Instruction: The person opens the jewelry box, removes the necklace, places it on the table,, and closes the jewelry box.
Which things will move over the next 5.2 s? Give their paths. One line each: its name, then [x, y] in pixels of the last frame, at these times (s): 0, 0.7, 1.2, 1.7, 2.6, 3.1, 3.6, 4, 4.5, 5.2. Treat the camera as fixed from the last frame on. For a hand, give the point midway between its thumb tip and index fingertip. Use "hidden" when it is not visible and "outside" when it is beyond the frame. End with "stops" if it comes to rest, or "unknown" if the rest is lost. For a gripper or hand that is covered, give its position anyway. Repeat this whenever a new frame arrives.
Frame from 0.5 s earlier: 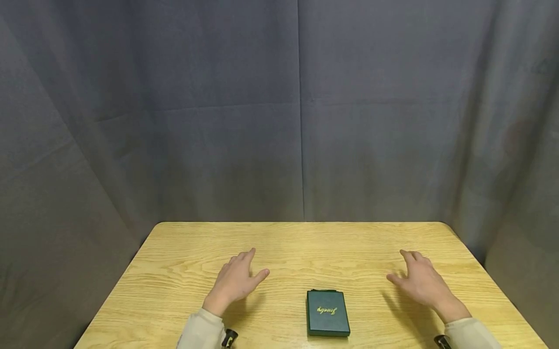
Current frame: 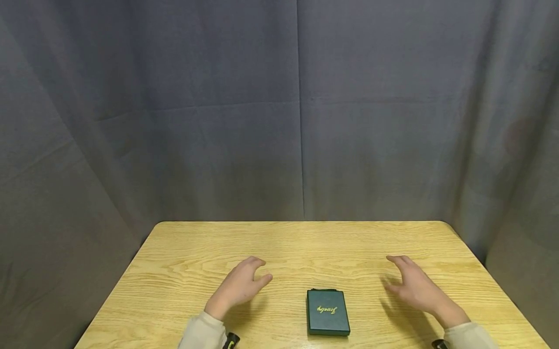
left hand: [272, 262] [285, 272] [296, 283] [301, 290] [306, 298] [309, 299] [317, 300] stops
right hand: [380, 265] [367, 279] [361, 289] [349, 297] [338, 304] [332, 305] [328, 304] [328, 306] [328, 307] [329, 302]

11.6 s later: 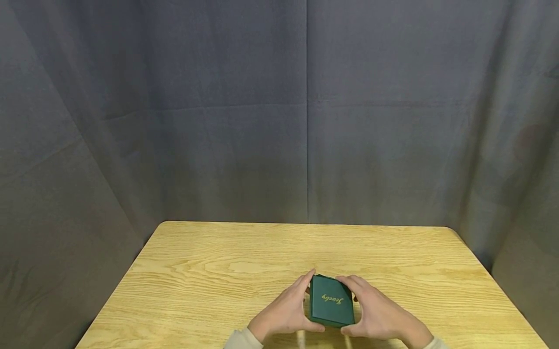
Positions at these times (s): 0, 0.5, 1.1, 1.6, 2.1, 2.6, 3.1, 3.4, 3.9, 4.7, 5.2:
green jewelry box lid with gold lettering: [332, 300] [333, 300] [332, 302] [332, 301] [333, 302] [333, 304] [334, 300] [334, 297] [336, 294] [338, 292] [345, 289]
green jewelry box base with black lining: [330, 308] [330, 309] [330, 310] [330, 310] [330, 311] [330, 312] [332, 309] [332, 306] [332, 304] [326, 300] [319, 294]
right hand: [333, 294] [333, 294] [332, 296] [332, 297] [332, 297] [334, 299] [336, 294] [336, 293] [338, 290] [339, 289] [347, 286]

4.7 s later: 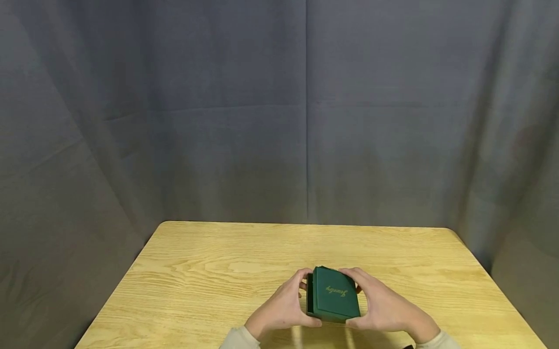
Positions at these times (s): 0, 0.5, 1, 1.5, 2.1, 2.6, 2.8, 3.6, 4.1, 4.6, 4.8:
green jewelry box lid with gold lettering: [336, 292] [343, 289] [354, 289] [361, 291] [372, 294] [375, 296] [375, 297] [367, 303] [363, 307] [369, 306] [371, 305]
green jewelry box base with black lining: [325, 300] [318, 294] [316, 292] [311, 293] [307, 294] [305, 296] [304, 297] [305, 301] stops
thin silver necklace: hidden [314, 279] [314, 278] [308, 281] [305, 283] [302, 284] [302, 285] [302, 289] stops
left hand: [318, 287] [313, 284] [307, 283] [302, 283] [300, 284] [298, 286] [298, 286] [298, 289] [299, 291] stops
right hand: [338, 289] [346, 285] [355, 284] [362, 285] [372, 288] [377, 289] [378, 289] [368, 297] [364, 301] [371, 299] [373, 299]

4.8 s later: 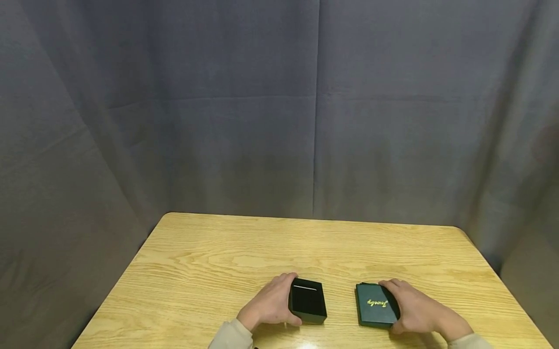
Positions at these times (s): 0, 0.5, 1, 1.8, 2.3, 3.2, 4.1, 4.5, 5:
right hand: [378, 298] [381, 300] [382, 301] [364, 287] [346, 284] [323, 289] [317, 289] [312, 289] [312, 288]

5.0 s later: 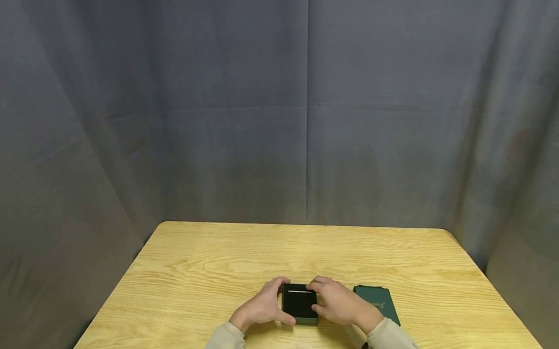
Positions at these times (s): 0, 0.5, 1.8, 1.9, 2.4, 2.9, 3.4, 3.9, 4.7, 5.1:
right hand: [307, 291] [305, 292] [306, 291] [307, 291] [306, 287] [305, 283] stops

